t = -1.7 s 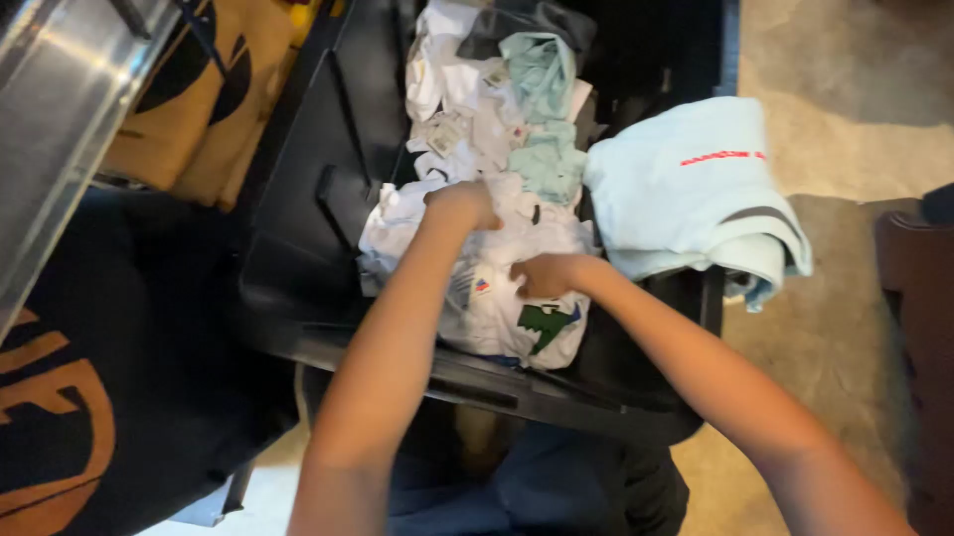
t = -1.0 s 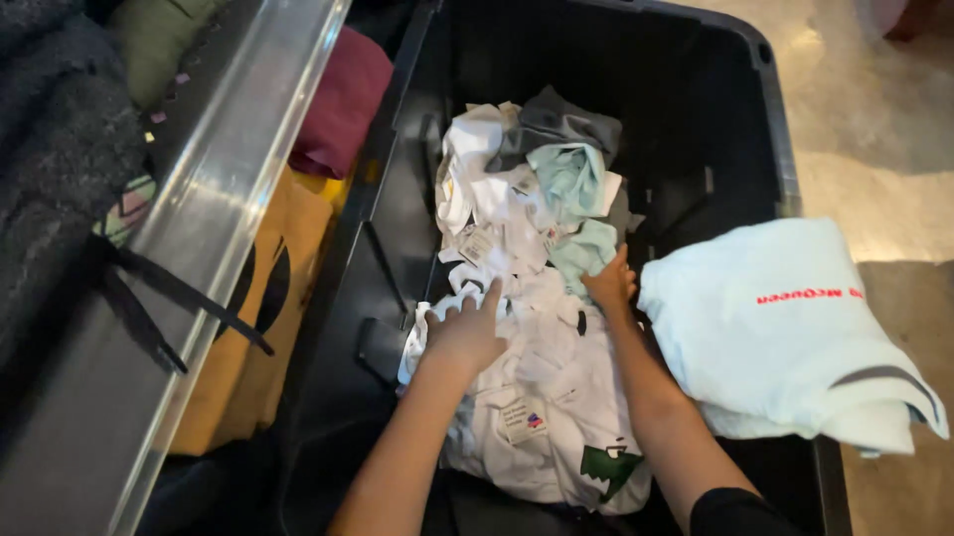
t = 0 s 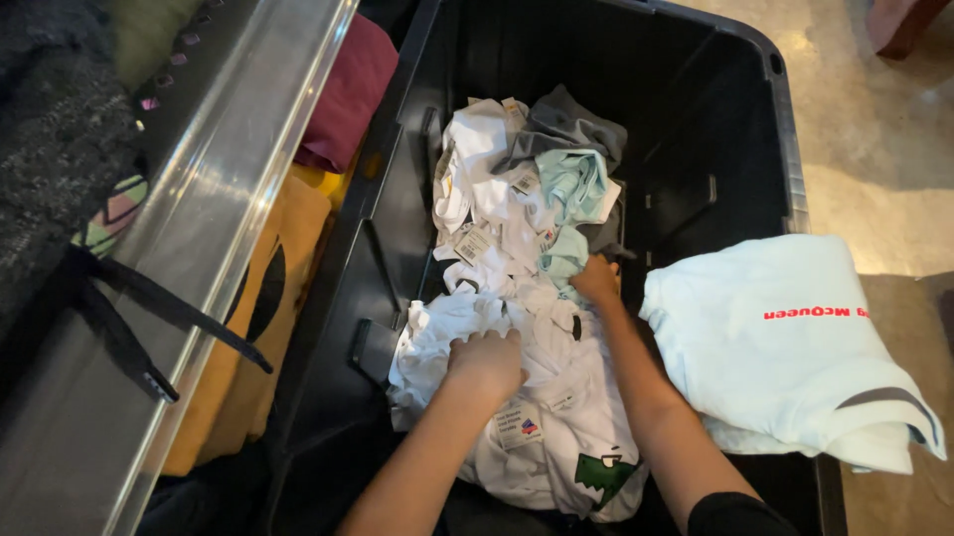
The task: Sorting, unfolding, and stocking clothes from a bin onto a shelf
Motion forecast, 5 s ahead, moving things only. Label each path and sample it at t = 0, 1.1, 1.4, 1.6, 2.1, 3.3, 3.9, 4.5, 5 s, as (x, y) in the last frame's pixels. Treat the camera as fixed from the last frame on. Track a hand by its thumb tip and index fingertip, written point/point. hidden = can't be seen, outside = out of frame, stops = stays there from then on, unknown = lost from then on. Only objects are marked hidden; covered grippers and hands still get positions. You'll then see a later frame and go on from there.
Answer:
light blue Lightning McQueen T-shirt: (568, 213) (651, 285) (684, 271) (673, 279) (623, 274) (501, 390) (520, 327) (512, 350) (628, 324)
plain dark gray shorts: (559, 134) (527, 270) (454, 290) (428, 290) (541, 340) (398, 239) (449, 382) (439, 362) (432, 349)
left hand: (521, 368)/(508, 338) (567, 303)/(543, 271) (408, 262)/(393, 262) (434, 278)/(407, 232) (566, 324)/(521, 274) (432, 288)/(424, 290) (411, 276)/(397, 311) (388, 284)/(385, 339) (403, 301)/(406, 280)
right hand: (570, 278)/(579, 264) (652, 250)/(622, 229) (672, 229)/(674, 230) (678, 226)/(648, 200) (616, 258)/(625, 210) (537, 334)/(549, 321) (565, 248)/(579, 227) (578, 249)/(578, 239) (656, 203)/(646, 213)

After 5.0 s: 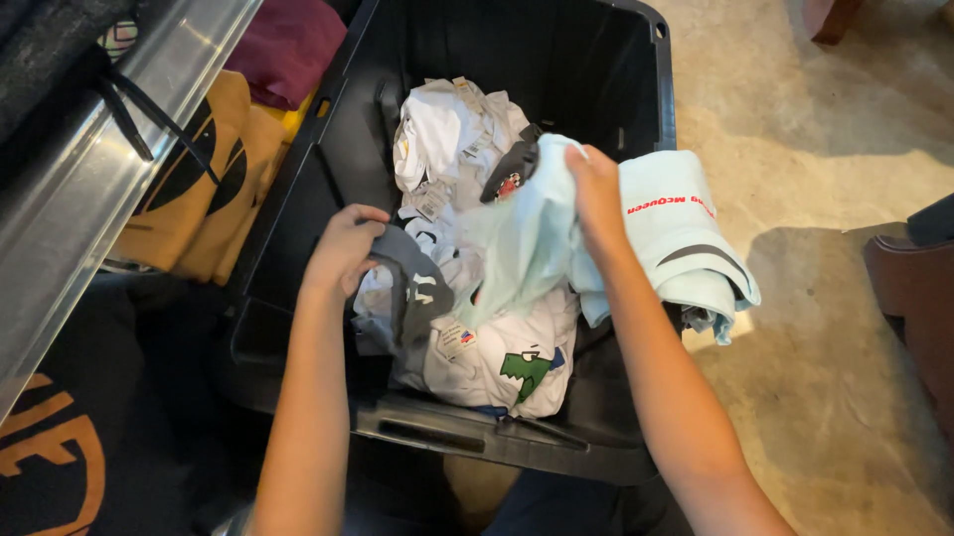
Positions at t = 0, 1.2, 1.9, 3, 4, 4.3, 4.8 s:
light blue Lightning McQueen T-shirt: (534, 231) hidden (494, 153) (546, 242) (521, 214) (508, 201) (511, 207)
plain dark gray shorts: (413, 280) (455, 246) (457, 239) (559, 327) (548, 262) (530, 268) (520, 257)
left hand: (384, 230)/(389, 216) (336, 171)/(332, 158) (373, 177)/(375, 165) (527, 295)/(528, 277) (502, 287)/(479, 279) (500, 251)/(472, 249) (454, 271)/(459, 277)
right hand: (567, 148)/(560, 157) (508, 187)/(505, 184) (527, 161)/(525, 179) (622, 265)/(595, 262) (589, 175)/(593, 163) (603, 162)/(604, 153) (583, 180)/(574, 171)

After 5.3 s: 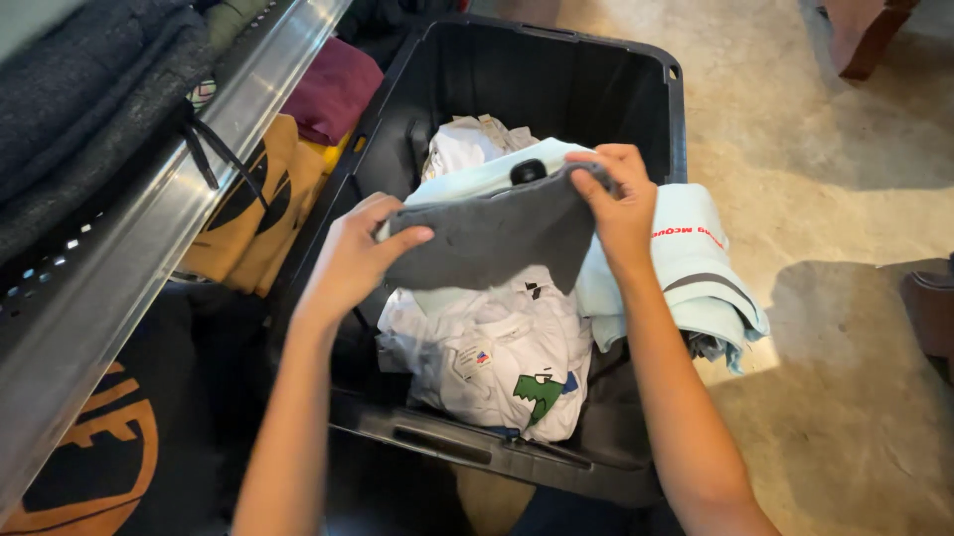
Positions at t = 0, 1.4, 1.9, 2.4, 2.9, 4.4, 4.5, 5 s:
light blue Lightning McQueen T-shirt: (484, 176) (441, 214) (419, 209) (436, 190) (425, 320) (462, 378) stops
plain dark gray shorts: (492, 235) (451, 276) (446, 255) (441, 262) (446, 246) (470, 291) (469, 289) (467, 300)
left hand: (431, 237)/(413, 228) (395, 267)/(388, 254) (355, 266)/(341, 250) (383, 209)/(373, 198) (401, 192)/(405, 181) (426, 229)/(424, 225) (428, 225)/(425, 219) (402, 234)/(399, 229)
right hand: (571, 174)/(570, 160) (539, 201)/(533, 195) (555, 214)/(543, 195) (505, 200)/(502, 197) (517, 204)/(514, 192) (527, 244)/(526, 226) (529, 243)/(527, 228) (530, 256)/(533, 245)

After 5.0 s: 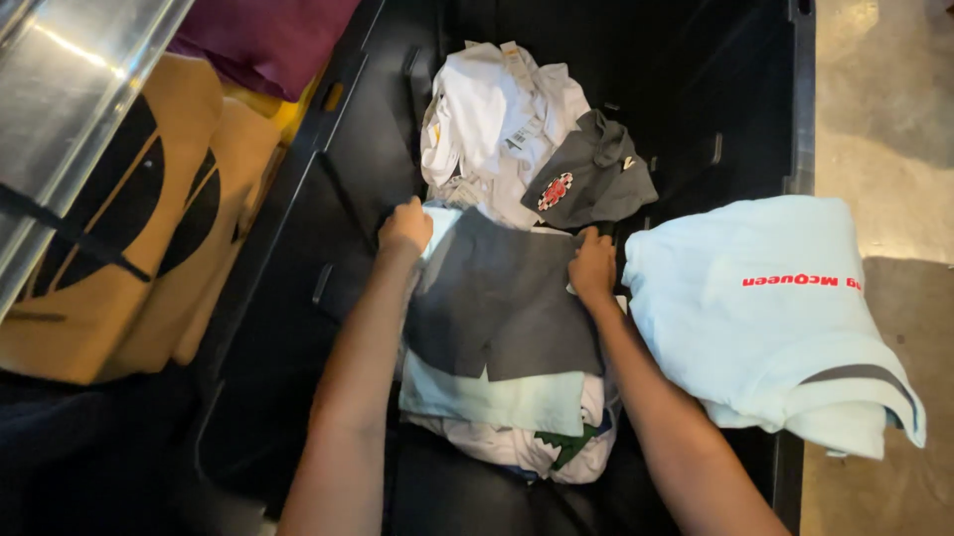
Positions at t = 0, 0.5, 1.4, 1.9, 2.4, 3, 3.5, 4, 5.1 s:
light blue Lightning McQueen T-shirt: (492, 399) (494, 384) (500, 397) (503, 395) (489, 361) (491, 353) (477, 325) (468, 330) (750, 303)
plain dark gray shorts: (499, 302) (505, 296) (517, 306) (515, 303) (499, 283) (491, 299) hidden hidden hidden
left hand: (423, 217)/(419, 208) (460, 239)/(445, 222) (477, 261)/(451, 234) (465, 255)/(456, 240) (436, 220)/(440, 242) (421, 262)/(418, 234) (412, 343)/(394, 292) (437, 306)/(412, 304) (716, 284)/(642, 268)
right hand: (579, 253)/(583, 240) (575, 282)/(592, 268) (587, 268)/(588, 268) (587, 270)/(592, 262) (562, 266)/(571, 239) (551, 285)/(554, 277) (561, 333)/(543, 326) (525, 318)/(540, 293) (858, 291)/(865, 268)

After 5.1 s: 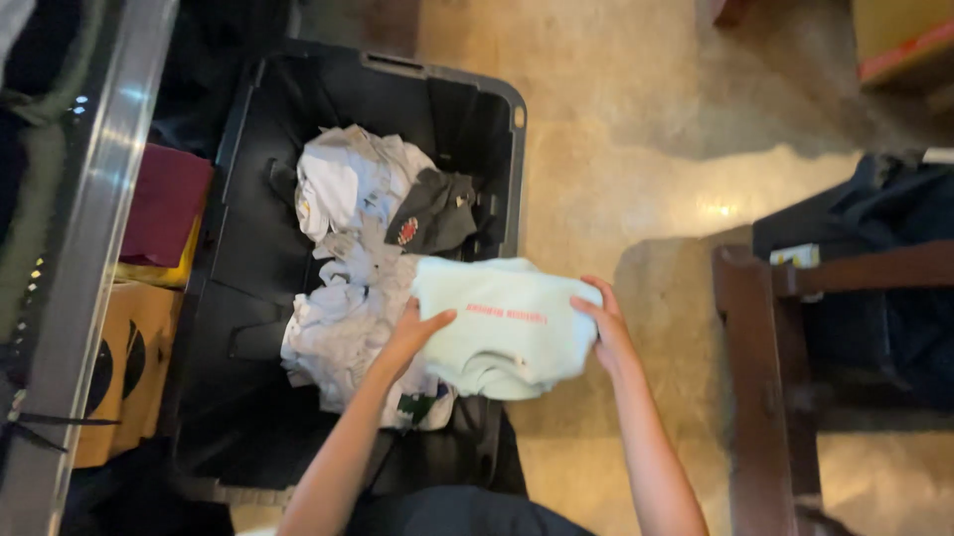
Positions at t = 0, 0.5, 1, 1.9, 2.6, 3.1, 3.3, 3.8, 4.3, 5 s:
light blue Lightning McQueen T-shirt: (504, 319) (505, 311) (485, 323) (470, 322) (455, 313) (435, 311) (377, 317) (291, 182) (215, 120) (272, 62)
stack of folded light blue T-shirts: (504, 381) (504, 381) (504, 381) (473, 362) (439, 321) (385, 306) (297, 286) (134, 37) outside outside
left hand: (465, 314)/(432, 299) (452, 313)/(443, 312) (448, 326)/(429, 324) (436, 341)/(409, 340) (443, 321)/(387, 363) (394, 326)/(337, 326) (318, 316)/(280, 301) (195, 254)/(186, 251) (174, 241)/(201, 222) (261, 145)/(250, 174)
right hand: (574, 298)/(587, 276) (574, 297)/(581, 289) (506, 290)/(509, 276) (486, 288)/(488, 257) (433, 293)/(428, 281) (424, 260)/(420, 258) (396, 268)/(376, 250) (241, 80)/(265, 50) outside/(218, 2) outside

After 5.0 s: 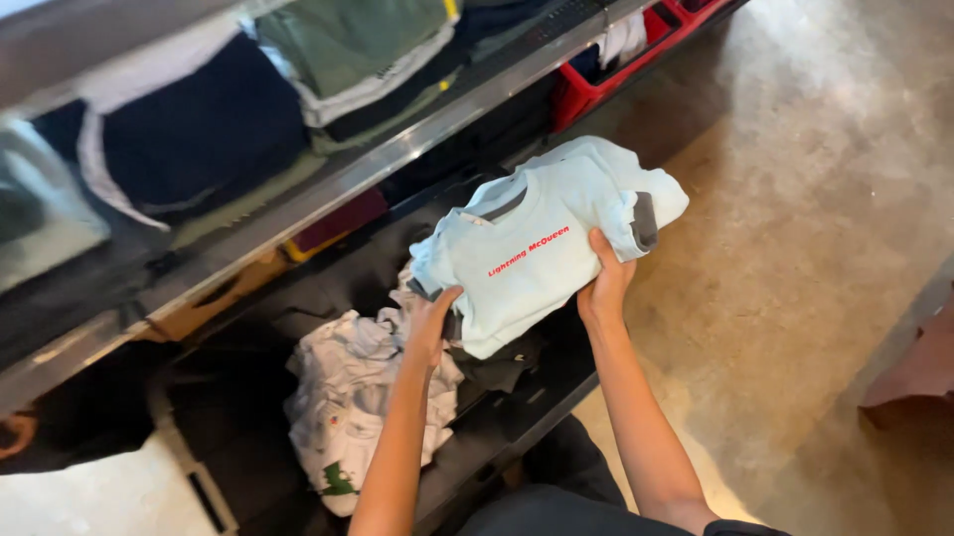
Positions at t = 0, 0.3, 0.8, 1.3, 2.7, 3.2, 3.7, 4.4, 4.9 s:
light blue Lightning McQueen T-shirt: (525, 253) (559, 234) (551, 227) (524, 221) (539, 141) (622, 24) outside outside outside
stack of folded light blue T-shirts: (537, 226) (621, 173) (601, 148) (647, 136) (647, 136) (647, 136) (647, 136) (647, 136) hidden
left hand: (463, 285)/(438, 276) (506, 236)/(474, 237) (502, 236)/(473, 246) (508, 231)/(467, 260) (480, 271)/(481, 248) (609, 97)/(556, 125) outside outside outside
right hand: (593, 228)/(619, 218) (623, 216)/(624, 212) (593, 218)/(590, 227) (571, 194)/(574, 197) (608, 83)/(576, 87) outside outside outside outside

